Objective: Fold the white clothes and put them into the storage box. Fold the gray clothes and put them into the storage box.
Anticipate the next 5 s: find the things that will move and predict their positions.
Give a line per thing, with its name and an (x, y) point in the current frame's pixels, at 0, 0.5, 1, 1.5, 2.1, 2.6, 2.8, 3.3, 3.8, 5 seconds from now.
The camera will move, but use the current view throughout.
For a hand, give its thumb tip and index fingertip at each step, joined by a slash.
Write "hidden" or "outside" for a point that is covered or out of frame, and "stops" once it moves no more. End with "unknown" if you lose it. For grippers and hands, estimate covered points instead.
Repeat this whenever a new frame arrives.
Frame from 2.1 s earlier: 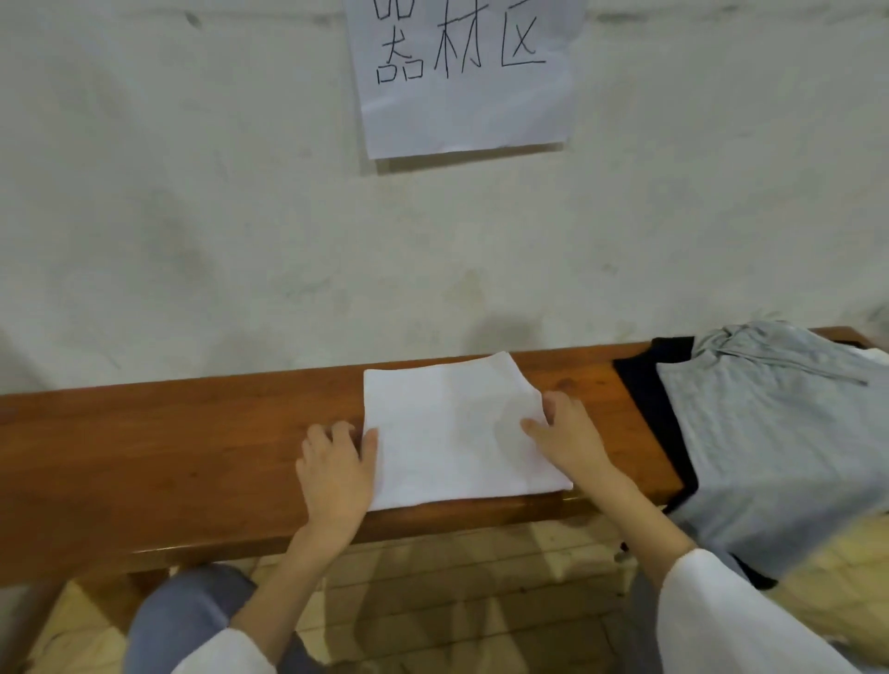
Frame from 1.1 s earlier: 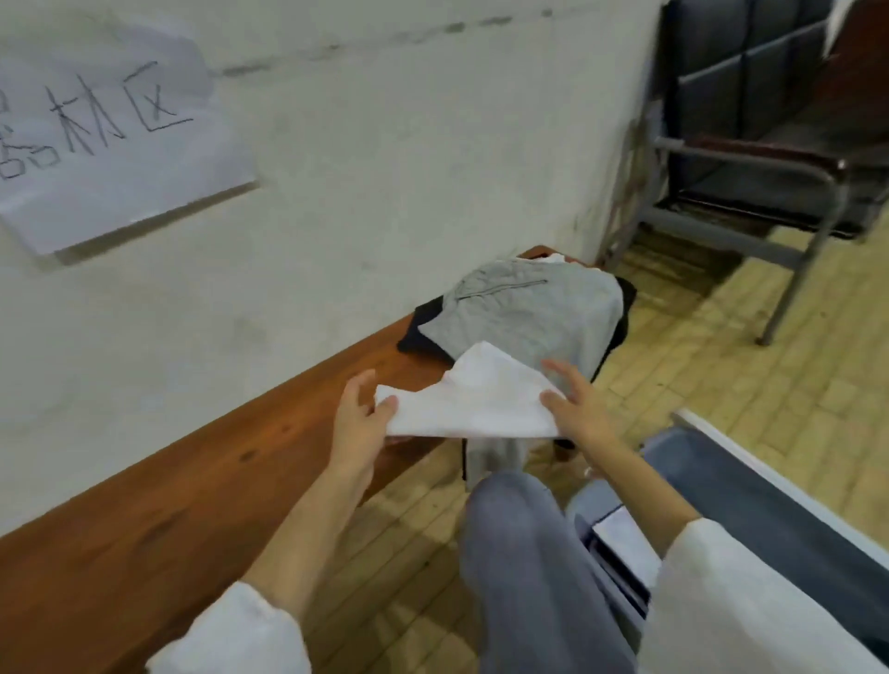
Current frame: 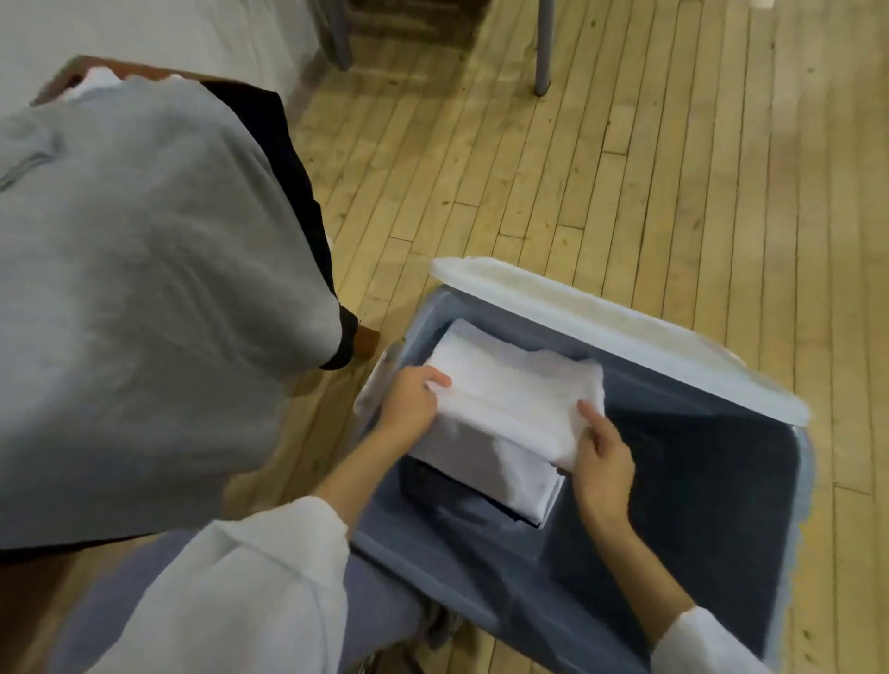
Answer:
folded white garment: (514, 391) (496, 423) (488, 429) (409, 404) (409, 404) (409, 404) (409, 404) hidden hidden hidden
gray tank top: (146, 306) (146, 306) (146, 306) (146, 306) (146, 306) (96, 296) (84, 304) (63, 313) outside outside
left hand: (414, 390)/(444, 385) (422, 469)/(432, 443) (454, 450)/(435, 411) (361, 386)/(335, 322) outside outside outside outside outside outside
right hand: (593, 435)/(582, 405) (539, 488)/(545, 449) (520, 423)/(559, 402) (384, 387)/(397, 355) outside outside outside outside outside outside

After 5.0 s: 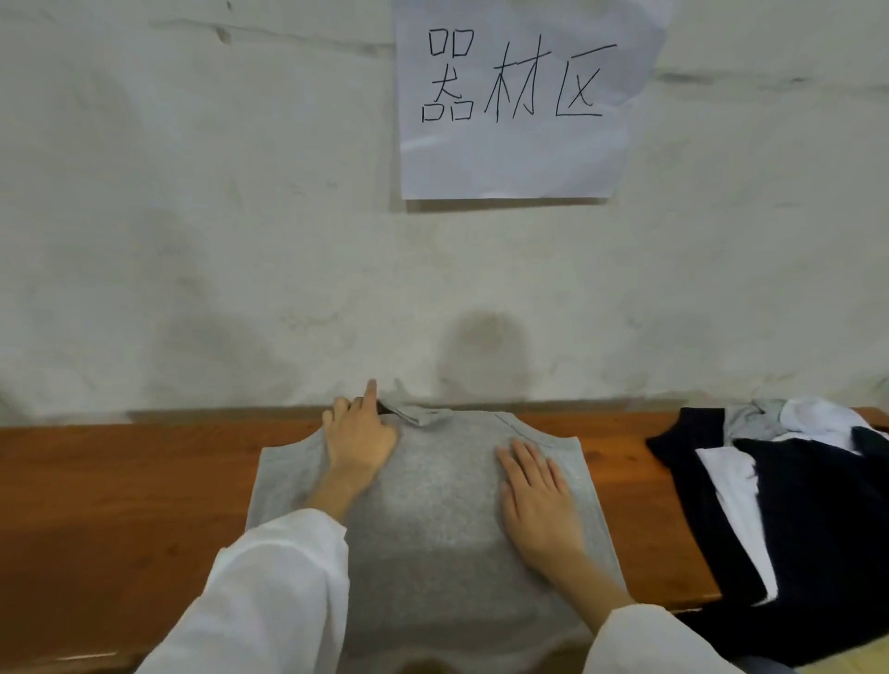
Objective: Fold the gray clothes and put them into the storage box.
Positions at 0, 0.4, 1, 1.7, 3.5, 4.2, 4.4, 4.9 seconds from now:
gray tank top: (433, 535) (436, 532) (458, 553) (458, 553) (453, 562) (465, 603) (464, 600) (463, 550)
left hand: (384, 419)/(371, 379) (385, 423)/(374, 425) (409, 524)/(386, 465) (473, 586)/(472, 582) outside (250, 617)/(255, 586) (247, 624)/(251, 578) (286, 521)/(275, 475)
right hand: (507, 481)/(501, 439) (510, 488)/(509, 442) (531, 511)/(528, 459) (514, 559)/(506, 541) (602, 661)/outside (672, 597)/(669, 560) (672, 591)/(679, 547) (619, 498)/(619, 458)

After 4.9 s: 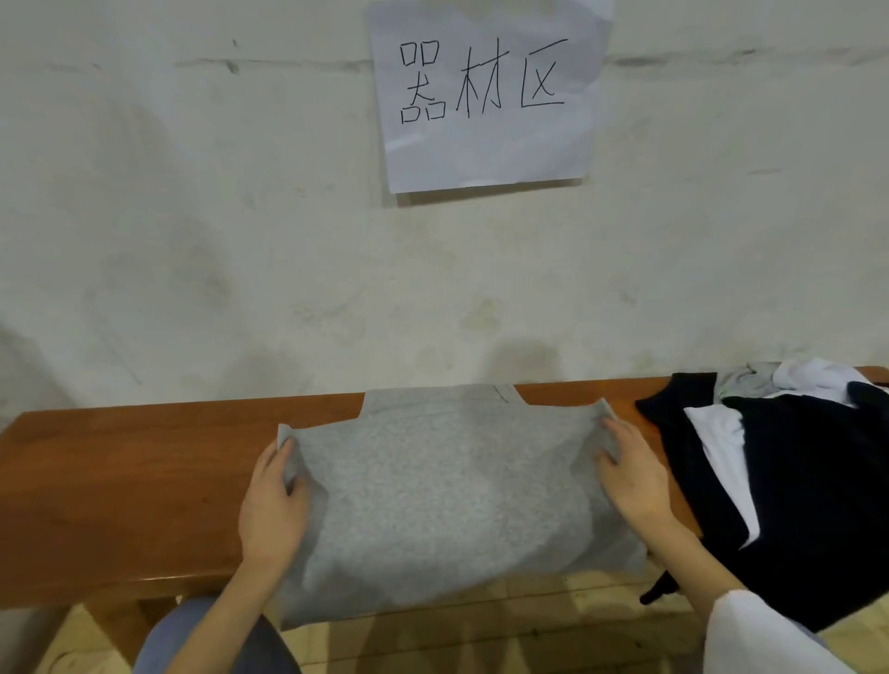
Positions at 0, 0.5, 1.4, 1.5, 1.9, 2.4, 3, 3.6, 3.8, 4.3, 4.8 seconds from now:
gray tank top: (456, 497) (455, 500) (457, 513) (456, 513) (456, 509) (457, 519) (461, 573) (463, 507) (456, 458) (451, 472) (465, 479)
left hand: (299, 471)/(289, 433) (303, 510)/(298, 479) (270, 602)/(266, 595) (254, 606)/(253, 596) (277, 612)/(276, 595) (289, 605)/(302, 593) (176, 586)/(174, 604) (237, 441)/(248, 435) (284, 387)/(303, 386) (395, 458)/(368, 426) (454, 458)/(444, 430)
right hand: (601, 449)/(602, 414) (622, 477)/(623, 451) (674, 543)/(677, 561) (681, 534)/(689, 551) (651, 566)/(655, 547) (634, 562)/(619, 562) (780, 541)/(776, 556) (670, 398)/(668, 401) (591, 369)/(590, 371) (493, 438)/(522, 406) (483, 471)/(548, 456)

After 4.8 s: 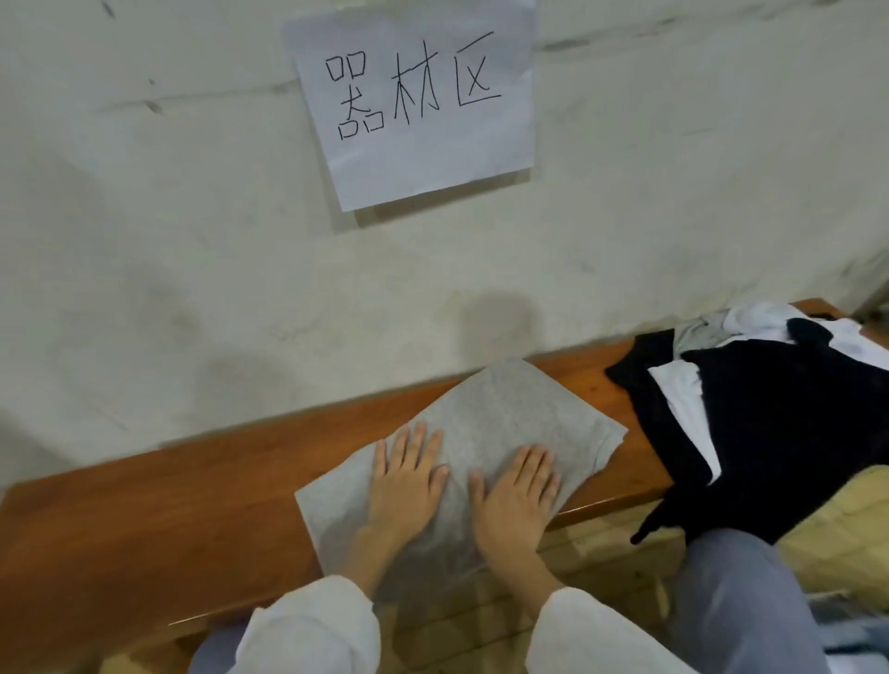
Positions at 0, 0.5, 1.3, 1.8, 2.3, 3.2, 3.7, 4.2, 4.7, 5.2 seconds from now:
gray tank top: (461, 472) (467, 474) (463, 488) (479, 528) (466, 370) (456, 473) stops
left hand: (448, 457)/(435, 429) (464, 468)/(449, 433) (460, 559)/(443, 507) (432, 499)/(428, 511) (381, 414)/(429, 372) (375, 424)/(371, 427) (382, 415)/(375, 395) (427, 463)/(412, 451) (457, 489)/(443, 470) (397, 488)/(381, 503)
right hand: (476, 463)/(533, 439) (486, 470)/(500, 418) (509, 537)/(502, 467) (527, 481)/(542, 488) (547, 395)/(502, 358) (488, 399)/(498, 399) (506, 389)/(514, 380) (488, 452)/(500, 409) (469, 484)/(475, 470) (524, 464)/(539, 457)

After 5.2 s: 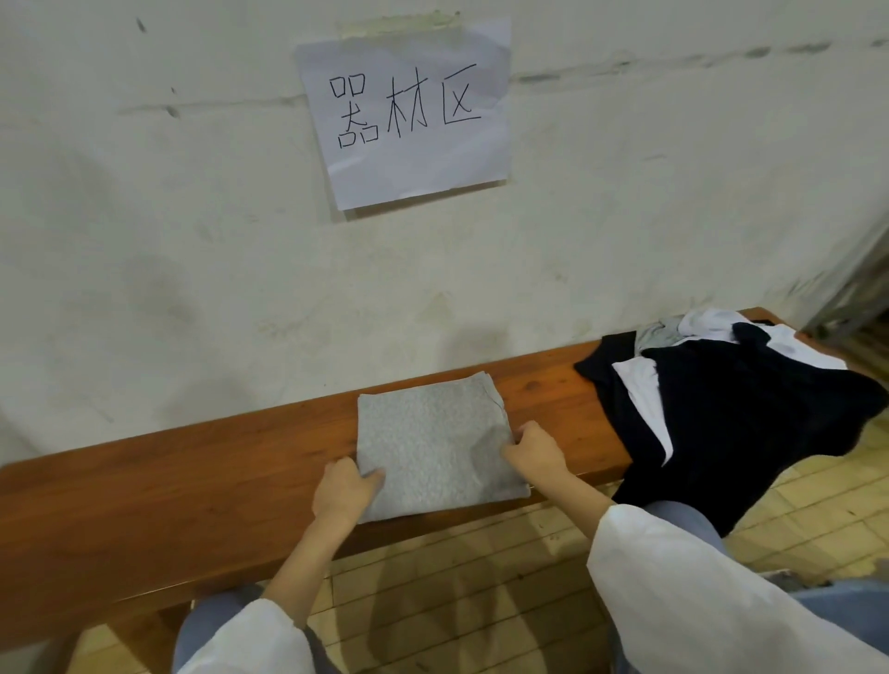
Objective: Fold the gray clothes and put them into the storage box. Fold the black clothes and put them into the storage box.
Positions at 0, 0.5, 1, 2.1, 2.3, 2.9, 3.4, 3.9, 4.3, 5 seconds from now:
gray tank top: (438, 447) (486, 448) outside outside outside outside outside outside outside hidden
black tank top: (743, 417) (743, 417) (743, 417) (743, 417) (743, 417) (743, 417) (743, 417) (743, 417) (720, 413) (730, 432)
left hand: (381, 466)/(366, 480) (416, 457)/(404, 436) (741, 484)/(763, 490) (801, 642)/(800, 647) (764, 646)/(764, 641) outside outside/(800, 671) (835, 481)/(841, 483) (674, 395)/(650, 390) (737, 389)/(740, 393)
right hand: (499, 443)/(512, 438) (558, 420)/(565, 444) outside outside outside outside outside (835, 491)/(832, 488) (723, 406)/(738, 392) (814, 371)/(808, 379)

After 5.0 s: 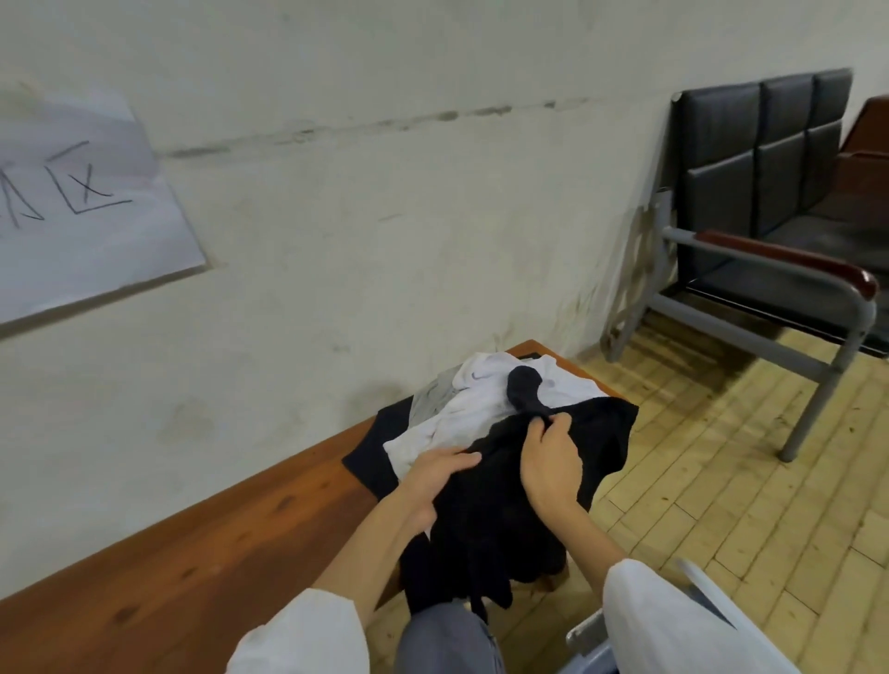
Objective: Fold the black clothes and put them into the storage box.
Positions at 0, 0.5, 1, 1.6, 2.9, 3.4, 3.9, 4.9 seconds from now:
black tank top: (511, 486) (342, 539) (111, 631) (179, 638) outside outside (152, 669) outside
left hand: (480, 455)/(486, 456) (106, 483)/(139, 475) outside (113, 652)/(118, 644) outside outside outside outside
right hand: (541, 416)/(542, 424) (386, 389)/(388, 396) (30, 490)/(32, 414) (149, 580)/(191, 546) outside/(202, 577) (143, 672)/(205, 577) outside/(208, 573) (218, 559)/(262, 499)

